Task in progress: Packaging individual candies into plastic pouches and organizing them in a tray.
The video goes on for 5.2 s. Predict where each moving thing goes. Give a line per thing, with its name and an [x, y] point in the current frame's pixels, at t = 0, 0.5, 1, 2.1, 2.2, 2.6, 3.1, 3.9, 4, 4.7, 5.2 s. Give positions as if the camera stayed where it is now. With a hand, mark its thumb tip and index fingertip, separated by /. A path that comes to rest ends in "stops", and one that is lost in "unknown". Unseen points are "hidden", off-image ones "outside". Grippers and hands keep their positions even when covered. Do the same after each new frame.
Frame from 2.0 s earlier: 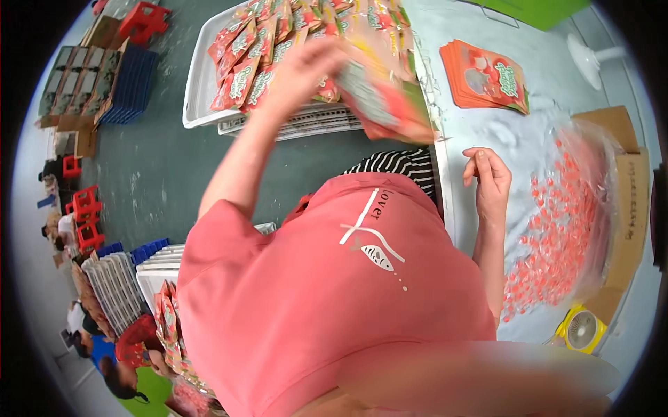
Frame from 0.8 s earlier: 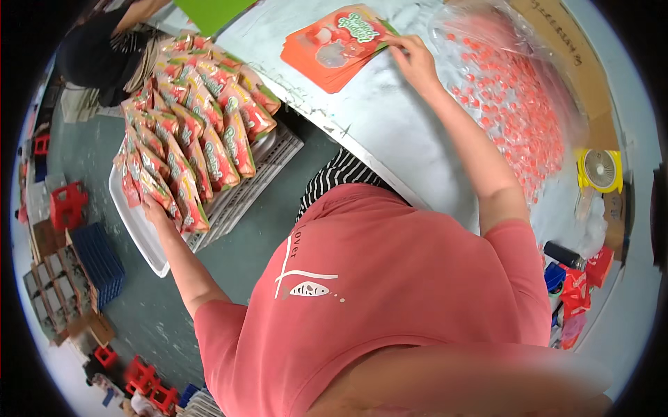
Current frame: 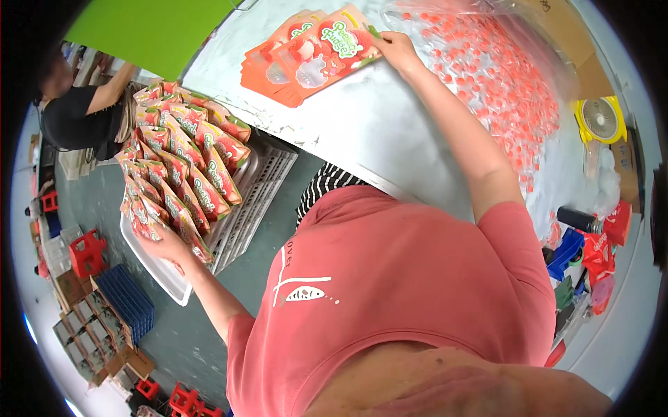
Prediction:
orange Peeled Fudge pouch: [149, 219] [175, 248] [175, 248] [175, 248] [175, 248] [175, 248] hidden hidden hidden hidden hidden
orange Peeled Fudge pouch: [327, 51] [342, 104] [359, 116] [367, 141] [370, 143] [382, 142] [384, 174] [352, 176] [350, 179] [339, 187] [339, 191]
left hand: [155, 219]/[140, 229] [376, 125]/[363, 123] [378, 136]/[368, 142] [406, 158]/[395, 160] [409, 160]/[398, 161] [416, 178]/[410, 177] [403, 196]/[418, 169] [354, 160]/[354, 158] [353, 164]/[352, 160] [332, 181]/[334, 175] [334, 181]/[337, 176]
right hand: [368, 41]/[369, 43] [384, 131]/[382, 133] [400, 133]/[405, 132] [399, 152]/[388, 141] [402, 150]/[391, 136] [399, 146]/[389, 144] [399, 205]/[391, 186] [470, 153]/[474, 143] [471, 159]/[474, 150] [413, 148]/[417, 129] [391, 149]/[398, 125]

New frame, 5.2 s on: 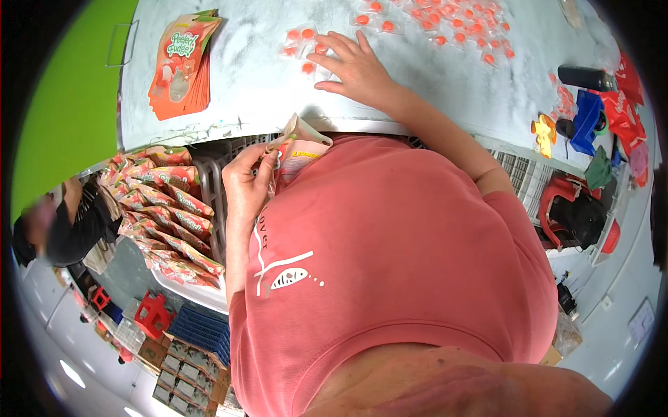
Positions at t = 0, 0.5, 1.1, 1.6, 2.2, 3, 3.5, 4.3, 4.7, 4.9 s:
handful of wrapped red candies: hidden hidden hidden hidden hidden hidden hidden hidden [286, 57] [271, 56]
left hand: [273, 151]/[273, 144] [272, 153]/[272, 147] [272, 156]/[271, 148] [270, 156]/[270, 150] [270, 159]/[269, 154] [268, 160]/[268, 155] [268, 159]/[270, 152] [271, 161]/[273, 153] [269, 163]/[269, 158] [267, 163]/[269, 158]
right hand: [323, 83]/[313, 57] [383, 51]/[371, 36] [327, 81]/[319, 59] [350, 50]/[344, 34] [345, 40]/[330, 27] [289, 32]/[274, 24] [348, 54]/[334, 37] [310, 92]/[296, 74] [283, 91]/[267, 53] [269, 72]/[256, 44]

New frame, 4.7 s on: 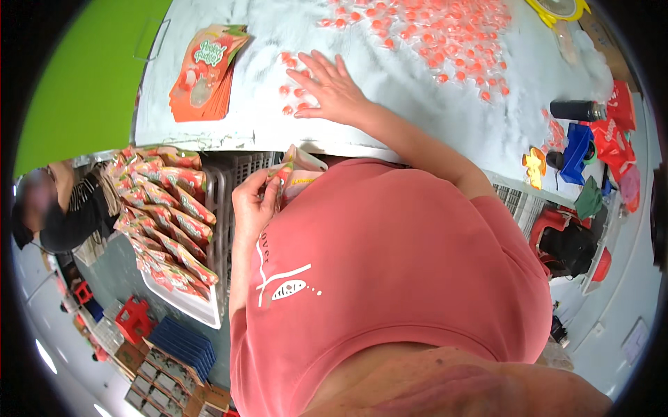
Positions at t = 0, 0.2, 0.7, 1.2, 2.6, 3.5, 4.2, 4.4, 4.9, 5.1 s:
orange Peeled Fudge pouch: [294, 175] [293, 175] [293, 176] [294, 177] [297, 175] [279, 164] [283, 106] stops
handful of wrapped red candies: [305, 81] [292, 78] [297, 75] [297, 75] [297, 75] [311, 79] [298, 30] [302, 34] [309, 42] [315, 40]
left hand: [277, 179]/[278, 174] [275, 179]/[278, 174] [276, 178]/[279, 175] [277, 179]/[279, 173] [283, 177]/[284, 174] [265, 173]/[264, 165] [273, 106]/[265, 96] [272, 96]/[266, 87] stops
right hand: [297, 113]/[287, 75] [287, 93]/[278, 65] [328, 51]/[315, 38] [367, 38]/[366, 23] [316, 98]/[314, 55] [308, 84]/[302, 78] [291, 19]/[286, 20] [290, 29]/[286, 23] [300, 42]/[293, 37] [303, 48]/[297, 43]

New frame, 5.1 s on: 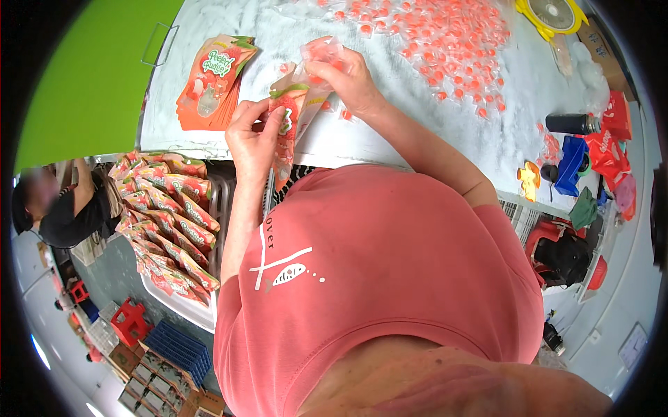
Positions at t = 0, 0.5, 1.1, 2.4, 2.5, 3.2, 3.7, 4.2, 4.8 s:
orange Peeled Fudge pouch: [291, 119] [293, 118] [295, 118] [204, 149] [203, 150] [212, 149] [251, 133] [280, 113] [291, 111]
handful of wrapped red candies: [323, 58] [309, 70] hidden hidden hidden hidden hidden hidden hidden
handful of wrapped red candies: hidden hidden hidden [284, 95] [281, 105] [287, 114] [291, 45] [285, 51] [303, 61]
left hand: [281, 110]/[274, 101] [285, 110]/[279, 100] [288, 110]/[280, 96] [193, 168]/[189, 162] [193, 167]/[188, 162] [202, 162]/[196, 158] [239, 143]/[231, 133] [270, 113]/[262, 104] [282, 105]/[277, 96]
right hand: [311, 66]/[304, 60] [302, 63]/[295, 53] [293, 57]/[283, 54] [278, 128]/[259, 106] [275, 114]/[260, 85] [286, 122]/[282, 116] [282, 42]/[274, 46] [279, 37]/[269, 37] [303, 64]/[301, 66]

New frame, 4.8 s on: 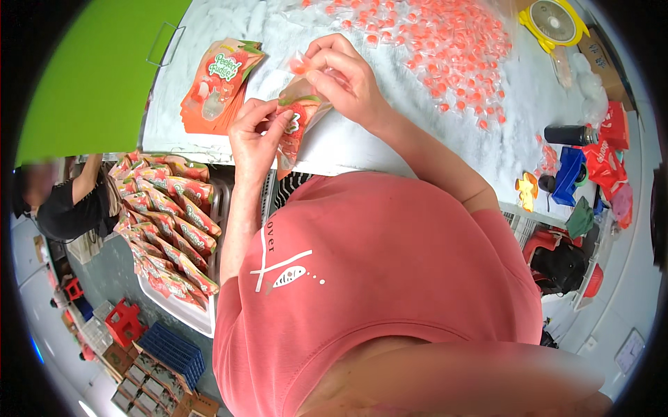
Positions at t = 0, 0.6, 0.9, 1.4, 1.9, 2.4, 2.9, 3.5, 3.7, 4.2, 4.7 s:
orange Peeled Fudge pouch: [297, 119] [299, 123] [299, 122] [294, 117] [246, 126] [200, 154] [227, 145] [254, 141] [266, 142] [281, 157] [297, 142]
handful of wrapped red candies: [312, 70] [306, 79] [310, 84] [316, 91] [240, 104] [200, 143] [227, 134] hidden hidden hidden hidden
left hand: [288, 113]/[284, 104] [293, 116]/[291, 106] [293, 114]/[290, 103] [278, 124]/[273, 111] [225, 140]/[216, 129] [188, 173]/[179, 165] [214, 163]/[205, 152] [250, 137]/[242, 130] [262, 136]/[254, 125] [268, 122]/[277, 114] [278, 129]/[284, 121]
right hand: [312, 73]/[310, 74] [316, 85]/[314, 81] [311, 89]/[311, 81] [311, 59]/[287, 34] [310, 69]/[297, 67] [284, 123]/[270, 122] [279, 98]/[266, 97] [271, 143]/[253, 121] [279, 143]/[264, 119] [302, 157]/[289, 156] [309, 169]/[304, 150]

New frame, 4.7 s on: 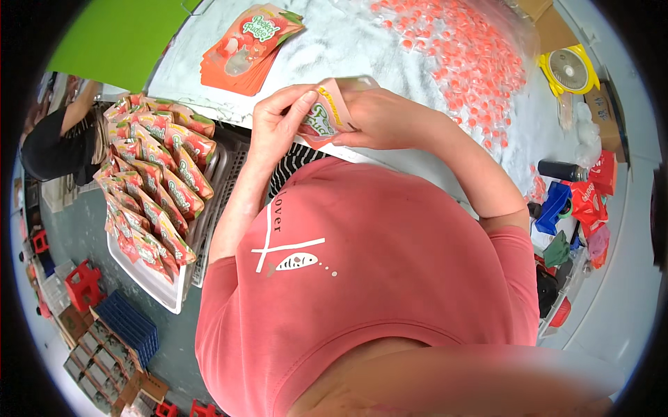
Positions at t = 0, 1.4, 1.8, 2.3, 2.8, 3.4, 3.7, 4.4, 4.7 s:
orange Peeled Fudge pouch: [328, 113] [341, 123] [346, 125] [356, 127] [362, 119] [247, 139] [129, 247] [131, 242] [125, 235]
left hand: [311, 96]/[317, 90] [321, 97]/[329, 92] [337, 106]/[336, 104] [332, 106]/[335, 105] [326, 110]/[330, 108] [202, 149]/[203, 143] [109, 272]/[113, 264] [122, 248]/[125, 239] [125, 236]/[129, 234]
right hand: [336, 141]/[334, 122] [369, 108]/[363, 94] [362, 108]/[369, 103] [358, 112]/[374, 110] [363, 95]/[379, 94] [308, 127]/[301, 126] [252, 151]/[235, 146] [307, 136]/[299, 134] [329, 106]/[319, 107]

